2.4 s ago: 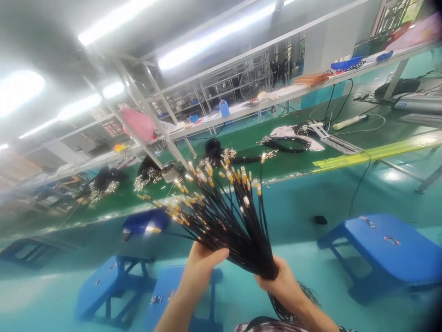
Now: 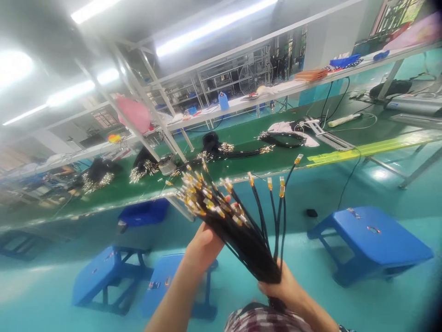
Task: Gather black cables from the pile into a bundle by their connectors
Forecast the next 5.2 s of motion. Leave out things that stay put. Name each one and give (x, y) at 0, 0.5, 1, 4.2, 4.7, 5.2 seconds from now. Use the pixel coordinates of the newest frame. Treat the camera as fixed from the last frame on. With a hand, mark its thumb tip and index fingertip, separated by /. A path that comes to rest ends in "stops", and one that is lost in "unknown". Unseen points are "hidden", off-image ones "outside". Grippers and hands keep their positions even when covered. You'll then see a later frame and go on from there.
large bundle of black cables with connectors: (247, 247) (242, 237) (236, 240) (268, 238) (249, 222) (322, 186)
left hand: (217, 234)/(232, 211) (272, 242)/(266, 238) (261, 222)/(256, 218) (293, 231)/(292, 227) (270, 208)/(266, 202) (191, 204)/(196, 199)
right hand: (259, 289)/(265, 278) (261, 298)/(251, 263) unknown

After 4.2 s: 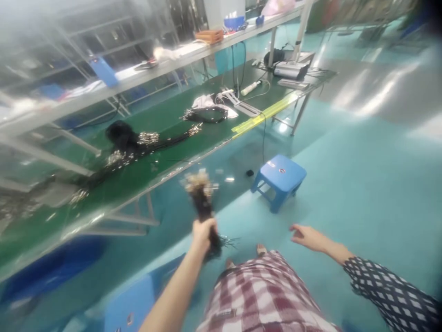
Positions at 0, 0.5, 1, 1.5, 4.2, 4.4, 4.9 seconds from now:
large bundle of black cables with connectors: (209, 226) (173, 233) (236, 160) (233, 220) (166, 166) (168, 162) (168, 162)
left hand: (217, 217)/(218, 212) (161, 230)/(156, 224) (39, 283)/(70, 255) (129, 278)/(135, 280) (100, 183)/(100, 187) (90, 189)/(94, 193) (103, 204)/(105, 194)
right hand: (291, 240)/(286, 233) (213, 255)/(194, 208) (206, 193)/(216, 188) (205, 219)/(215, 220) (169, 138)/(171, 143) (161, 154)/(166, 156) (180, 144)/(185, 135)

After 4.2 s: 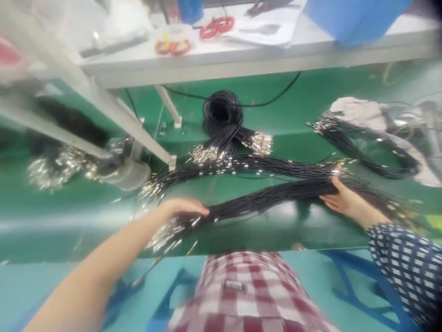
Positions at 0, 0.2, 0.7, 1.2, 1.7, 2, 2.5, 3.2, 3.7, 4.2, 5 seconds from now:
few thin black cables with connectors: hidden hidden hidden hidden hidden (210, 253) (168, 255) (159, 261) (157, 267) (144, 287) (192, 237)
left hand: (203, 207)/(198, 207) (187, 206)/(187, 209) (193, 231)/(195, 211) (182, 214)/(187, 200) (164, 227)/(158, 221) (185, 254)/(184, 263) (142, 259)/(148, 247) (132, 265)/(135, 270) (141, 269)/(158, 262) (141, 274)/(157, 280) (198, 239)/(200, 233)
right hand: (329, 179)/(324, 187) (299, 198)/(305, 205) (331, 191)/(346, 180) (329, 175)/(334, 173) (237, 230)/(233, 230) (238, 247)/(239, 252) (184, 257)/(190, 267) (181, 273)/(185, 276) (160, 273)/(174, 290) (195, 233)/(197, 234) (197, 242)/(205, 246)

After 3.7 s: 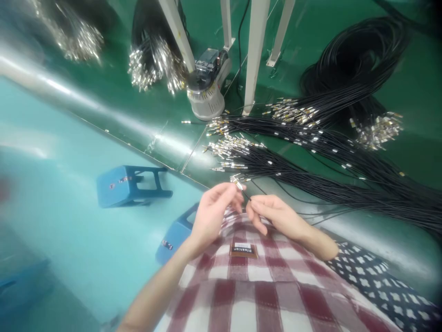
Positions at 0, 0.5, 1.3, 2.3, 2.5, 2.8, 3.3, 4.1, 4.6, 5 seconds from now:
few thin black cables with connectors: (244, 194) (217, 201) (281, 188) (286, 189) (285, 190) (288, 193) (294, 196) (295, 194) (253, 195) (265, 197)
left hand: (235, 187)/(244, 190) (217, 190)/(227, 203) (295, 194)/(292, 188) (290, 190)/(286, 189) (286, 189)/(285, 186) (292, 200)/(291, 184) (294, 201)/(304, 193) (299, 196)/(299, 187) (282, 190)/(281, 181) (284, 191)/(280, 180)
right hand: (249, 201)/(251, 221) (253, 185)/(252, 186) (288, 195)/(287, 203) (293, 199)/(285, 196) (296, 199)/(288, 198) (295, 196)/(289, 201) (297, 199)/(294, 203) (309, 193)/(299, 197) (311, 193)/(306, 189) (299, 197)/(296, 197)

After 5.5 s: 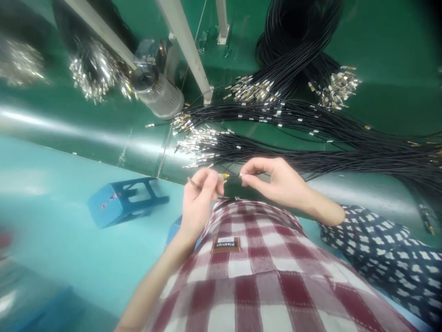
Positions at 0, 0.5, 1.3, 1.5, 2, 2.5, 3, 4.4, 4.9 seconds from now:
few thin black cables with connectors: (222, 178) (224, 180) (229, 185) (227, 184) (230, 185) (225, 176) (247, 170) (232, 200) (234, 201)
left hand: (217, 173)/(219, 183) (221, 175)/(222, 188) (224, 179)/(225, 194) (224, 179)/(224, 194) (228, 180)/(226, 196) (220, 172)/(222, 185) (240, 159)/(246, 173) (240, 205)/(231, 191) (241, 204)/(237, 203)
right hand: (244, 179)/(243, 183) (242, 180)/(242, 184) (232, 188)/(235, 194) (233, 185)/(235, 189) (230, 189)/(240, 192) (245, 179)/(244, 185) (256, 175)/(254, 177) (248, 202)/(248, 202) (248, 209)/(246, 206)

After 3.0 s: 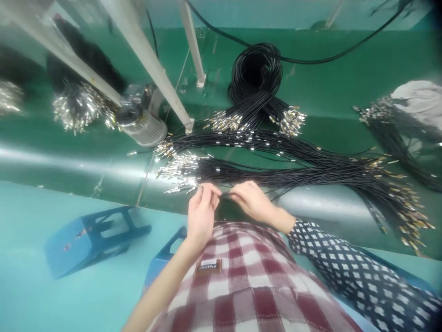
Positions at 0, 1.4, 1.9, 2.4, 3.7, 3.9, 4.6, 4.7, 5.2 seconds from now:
few thin black cables with connectors: (222, 193) (209, 223) (208, 223) (204, 221) (211, 233) (212, 236) (209, 225) (209, 224) (204, 224)
left hand: (213, 184)/(220, 195) (215, 227)/(208, 214) (214, 226)/(210, 225) (205, 220)/(202, 222) (216, 236)/(216, 234) (218, 238)/(220, 236) (213, 226)/(209, 224) (214, 227)/(209, 223) (200, 217)/(204, 207)
right hand: (232, 196)/(232, 198) (223, 223)/(224, 223) (220, 230)/(220, 227) (219, 224)/(219, 228) (217, 236)/(229, 242) (217, 236)/(234, 247) (218, 225)/(221, 227) (220, 224)/(221, 226) (221, 219)/(220, 222)

